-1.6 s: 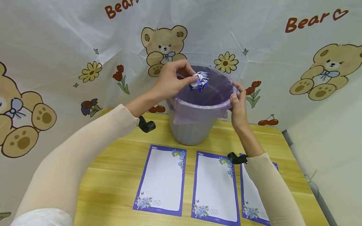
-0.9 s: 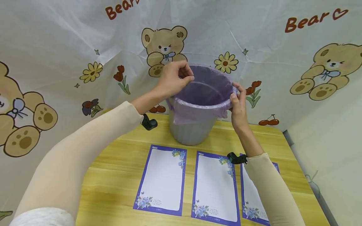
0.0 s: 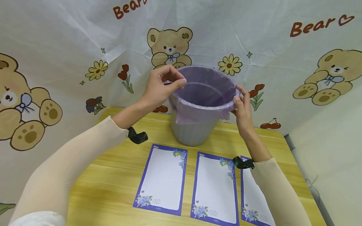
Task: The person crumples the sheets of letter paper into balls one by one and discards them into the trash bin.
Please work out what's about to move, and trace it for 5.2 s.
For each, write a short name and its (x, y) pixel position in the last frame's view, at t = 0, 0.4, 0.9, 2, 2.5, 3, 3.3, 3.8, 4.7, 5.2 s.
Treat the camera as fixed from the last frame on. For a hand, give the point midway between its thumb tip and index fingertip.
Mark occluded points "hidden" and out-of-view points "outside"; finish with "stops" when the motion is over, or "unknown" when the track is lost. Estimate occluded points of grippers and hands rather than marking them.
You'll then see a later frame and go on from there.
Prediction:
purple-bordered floral letter paper: (162, 178) (162, 178) (162, 178) (162, 178) (162, 176) (162, 176) (162, 176) (162, 177) (169, 172) (178, 168)
left hand: (185, 80) (167, 90) (157, 114) (157, 165) (155, 174) (154, 172) (154, 172) (153, 179) (159, 172) (166, 164)
right hand: (240, 91) (241, 98) (229, 117) (183, 166) (179, 175) (179, 175) (179, 173) (180, 178) (188, 173) (202, 165)

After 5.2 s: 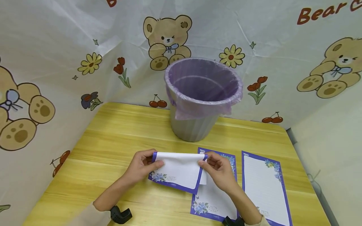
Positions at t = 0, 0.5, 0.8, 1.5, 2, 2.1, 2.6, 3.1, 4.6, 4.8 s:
purple-bordered floral letter paper: (178, 166) (186, 167) (188, 169) (189, 170) (185, 170) (186, 169) (185, 174) (187, 173) (196, 170) (197, 169)
left hand: (166, 162) (171, 157) (172, 158) (174, 157) (177, 156) (177, 156) (190, 162) stops
right hand: (202, 162) (214, 160) (216, 162) (216, 164) (206, 164) (204, 163) (196, 162) (200, 163) (203, 162) (204, 161)

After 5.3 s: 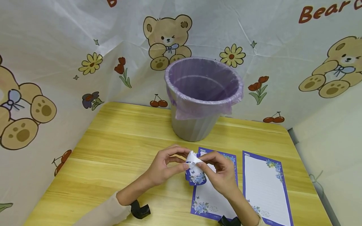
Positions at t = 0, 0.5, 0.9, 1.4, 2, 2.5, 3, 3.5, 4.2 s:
right hand: (202, 163) (203, 162) (201, 163) (202, 169) (200, 174) (200, 177) (203, 172) (201, 165) (196, 172)

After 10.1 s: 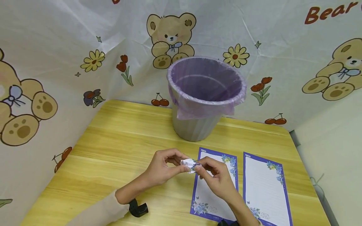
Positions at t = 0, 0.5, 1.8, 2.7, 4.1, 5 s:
purple-bordered floral letter paper: (190, 165) (189, 162) (184, 166) (184, 166) (183, 115) (192, 75)
left hand: (190, 166) (188, 162) (183, 165) (183, 166) (181, 116) (193, 74)
right hand: (198, 169) (203, 160) (249, 105) (243, 79) (247, 79) (247, 79)

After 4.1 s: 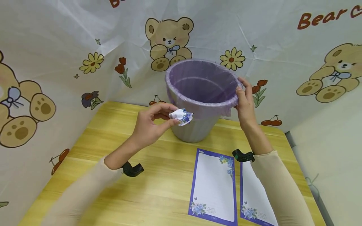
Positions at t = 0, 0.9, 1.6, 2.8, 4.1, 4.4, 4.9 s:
purple-bordered floral letter paper: (181, 117) (190, 77) (196, 70) hidden hidden hidden hidden
purple-bordered floral letter paper: (214, 186) (214, 186) (214, 186) (214, 186) (214, 186) (212, 185) (196, 188)
left hand: (179, 117) (191, 76) (196, 69) (160, 76) (169, 159) (180, 173) (182, 184)
right hand: (243, 82) (243, 82) (243, 82) (248, 91) (234, 178) (228, 182) (212, 183)

